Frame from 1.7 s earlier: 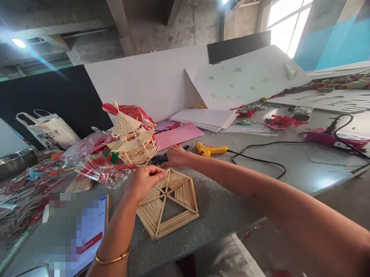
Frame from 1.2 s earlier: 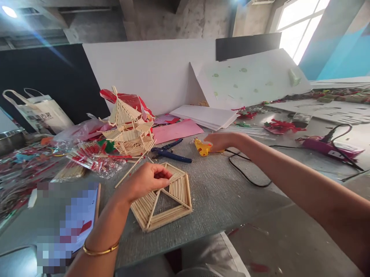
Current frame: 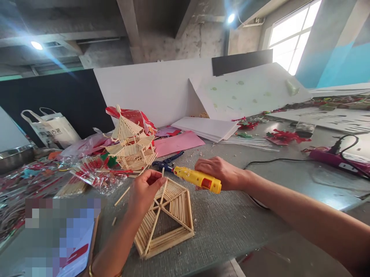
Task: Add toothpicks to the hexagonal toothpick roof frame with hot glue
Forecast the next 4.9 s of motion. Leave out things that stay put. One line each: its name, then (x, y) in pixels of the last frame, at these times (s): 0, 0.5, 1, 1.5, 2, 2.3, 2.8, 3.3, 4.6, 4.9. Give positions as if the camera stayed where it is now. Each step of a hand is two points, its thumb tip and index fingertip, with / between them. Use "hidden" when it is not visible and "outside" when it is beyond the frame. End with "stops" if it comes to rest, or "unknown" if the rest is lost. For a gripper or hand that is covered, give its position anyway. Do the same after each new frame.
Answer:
yellow hot glue gun: (198, 179) (194, 183) (195, 182) (193, 177) (191, 197) (191, 195) (190, 196) (190, 196) (199, 160) (199, 161)
short wooden toothpick piece: (162, 173) (162, 174) (163, 174) (156, 168) (158, 179) (159, 178) (158, 177) (157, 176) hidden hidden
left hand: (166, 177)/(162, 179) (165, 178)/(161, 179) (165, 178)/(161, 180) (163, 174)/(158, 172) (151, 169)/(150, 171) (152, 169)/(151, 171) (152, 169)/(151, 171) (152, 169)/(150, 171) (175, 214)/(173, 219) (173, 221)/(174, 226)
right hand: (198, 185)/(198, 178) (197, 185)/(199, 182) (197, 184)/(200, 183) (197, 178)/(200, 178) (192, 189)/(194, 192) (193, 187)/(194, 190) (193, 187)/(195, 192) (192, 187)/(195, 191) (201, 166)/(204, 162) (201, 168)/(204, 163)

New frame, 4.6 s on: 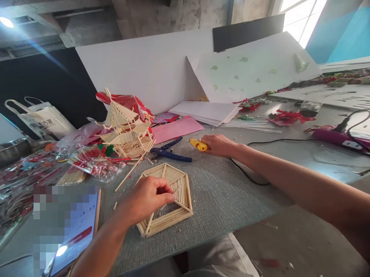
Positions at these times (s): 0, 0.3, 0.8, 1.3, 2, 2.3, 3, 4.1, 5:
yellow hot glue gun: (199, 145) (199, 146) (198, 146) (199, 147) (199, 148) (198, 147) (198, 149) (201, 152) (201, 152)
left hand: (174, 197)/(173, 202) (172, 204)/(174, 209) (167, 206)/(173, 213) (163, 209)/(172, 217) (164, 208)/(168, 217) (165, 206)/(172, 214) (171, 208)/(173, 215) (170, 209)/(174, 217) (167, 194)/(169, 200)
right hand: (201, 151)/(204, 147) (200, 152)/(204, 148) (199, 154)/(203, 148) (199, 154)/(204, 149) (199, 154)/(204, 149) (199, 155)/(204, 149) (199, 158)/(203, 150) (204, 139)/(205, 143) (201, 141)/(203, 145)

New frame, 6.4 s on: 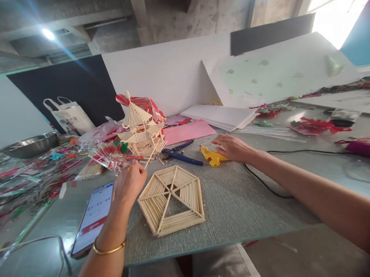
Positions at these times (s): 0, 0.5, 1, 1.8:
short wooden toothpick piece: (161, 161) (161, 161) (164, 175) (171, 213)
right hand: (217, 147)/(212, 146) (169, 156)/(169, 157) (159, 164)/(157, 162) (179, 208)/(182, 211)

